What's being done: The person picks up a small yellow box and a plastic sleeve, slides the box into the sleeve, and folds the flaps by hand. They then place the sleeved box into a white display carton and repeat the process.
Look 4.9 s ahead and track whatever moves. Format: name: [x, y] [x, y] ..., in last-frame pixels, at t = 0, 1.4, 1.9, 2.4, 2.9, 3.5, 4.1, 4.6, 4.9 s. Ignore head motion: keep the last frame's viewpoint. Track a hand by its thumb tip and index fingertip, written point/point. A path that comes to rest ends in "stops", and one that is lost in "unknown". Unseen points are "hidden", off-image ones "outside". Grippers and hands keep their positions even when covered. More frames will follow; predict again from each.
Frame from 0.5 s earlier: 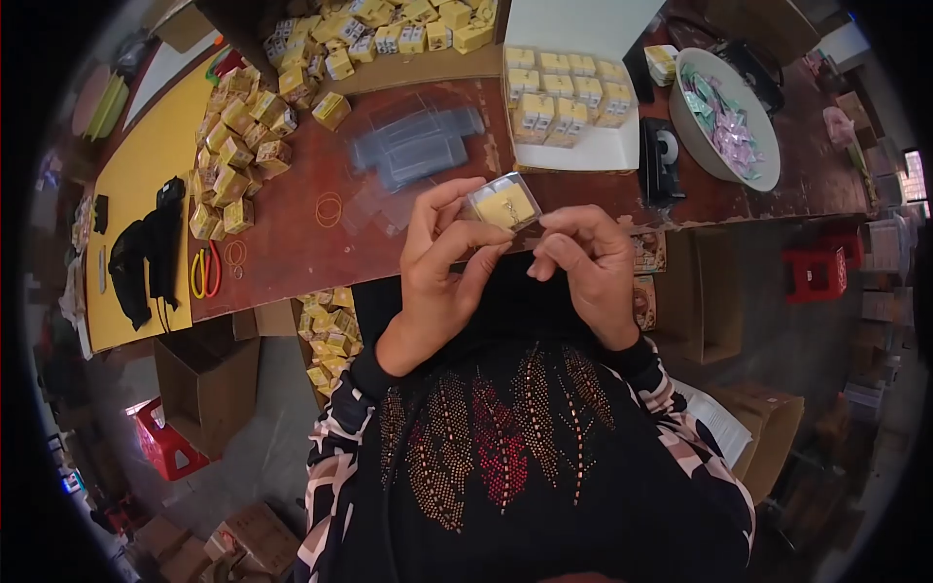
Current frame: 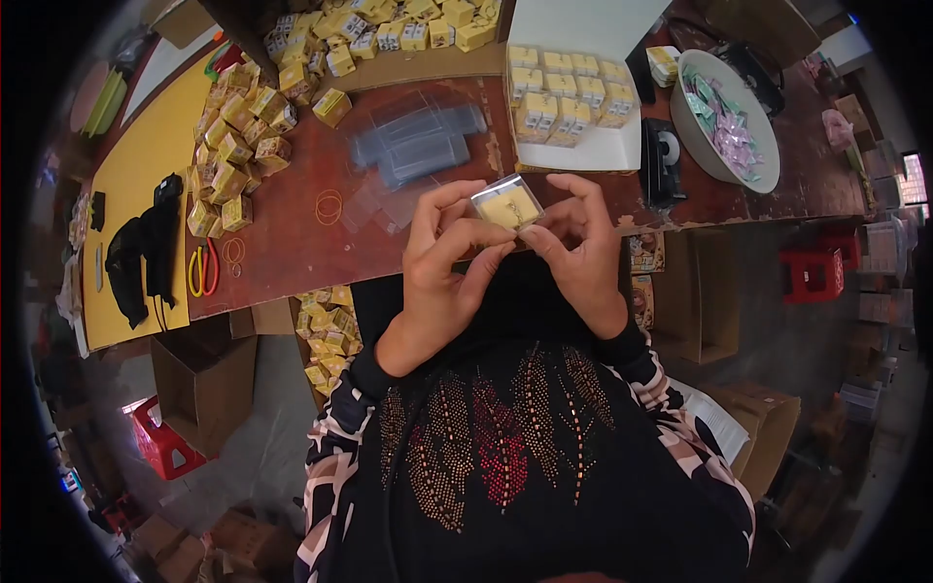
yellow box pack in clear sleeve: [507, 206] [523, 265] [526, 247] [514, 212] [512, 222] [563, 230] [607, 125] [601, 122] [597, 122]
clear plastic sleeve: hidden hidden hidden hidden hidden hidden hidden [423, 132] [410, 95]
left hand: [503, 247]/[506, 234] [509, 269]/[512, 230] [510, 259]/[512, 207] [500, 248]/[485, 190] [499, 253]/[480, 192] [544, 279]/[567, 268] [525, 204]/[512, 146] [417, 133]/[397, 75] [406, 108]/[392, 82]
right hand: [528, 230]/[547, 185] [689, 181]/[684, 185] [680, 205]/[677, 204] [564, 237]/[578, 171] [538, 220]/[562, 170] [583, 156]/[545, 186] [622, 141]/[615, 106] [613, 136]/[621, 99] [621, 127]/[626, 103]

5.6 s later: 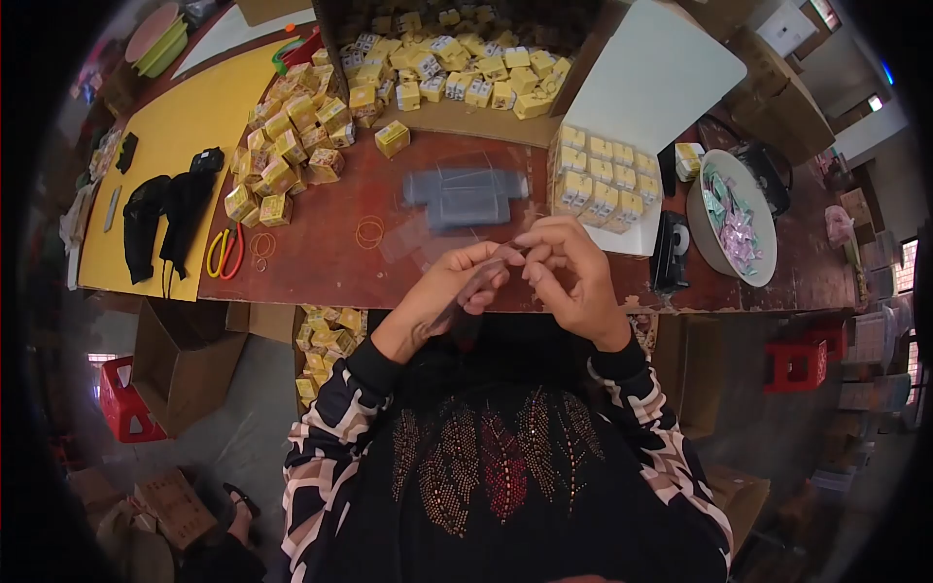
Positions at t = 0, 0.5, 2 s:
clear plastic sleeve: [478, 284] [466, 307] [326, 287]
small yellow box: [392, 138] [392, 138] [321, 174]
left hand: [497, 260]/[518, 261] [486, 313]/[496, 271] [334, 290]/[306, 247]
right hand: [540, 264]/[525, 237] [501, 306]/[500, 295] [333, 187]/[330, 155]

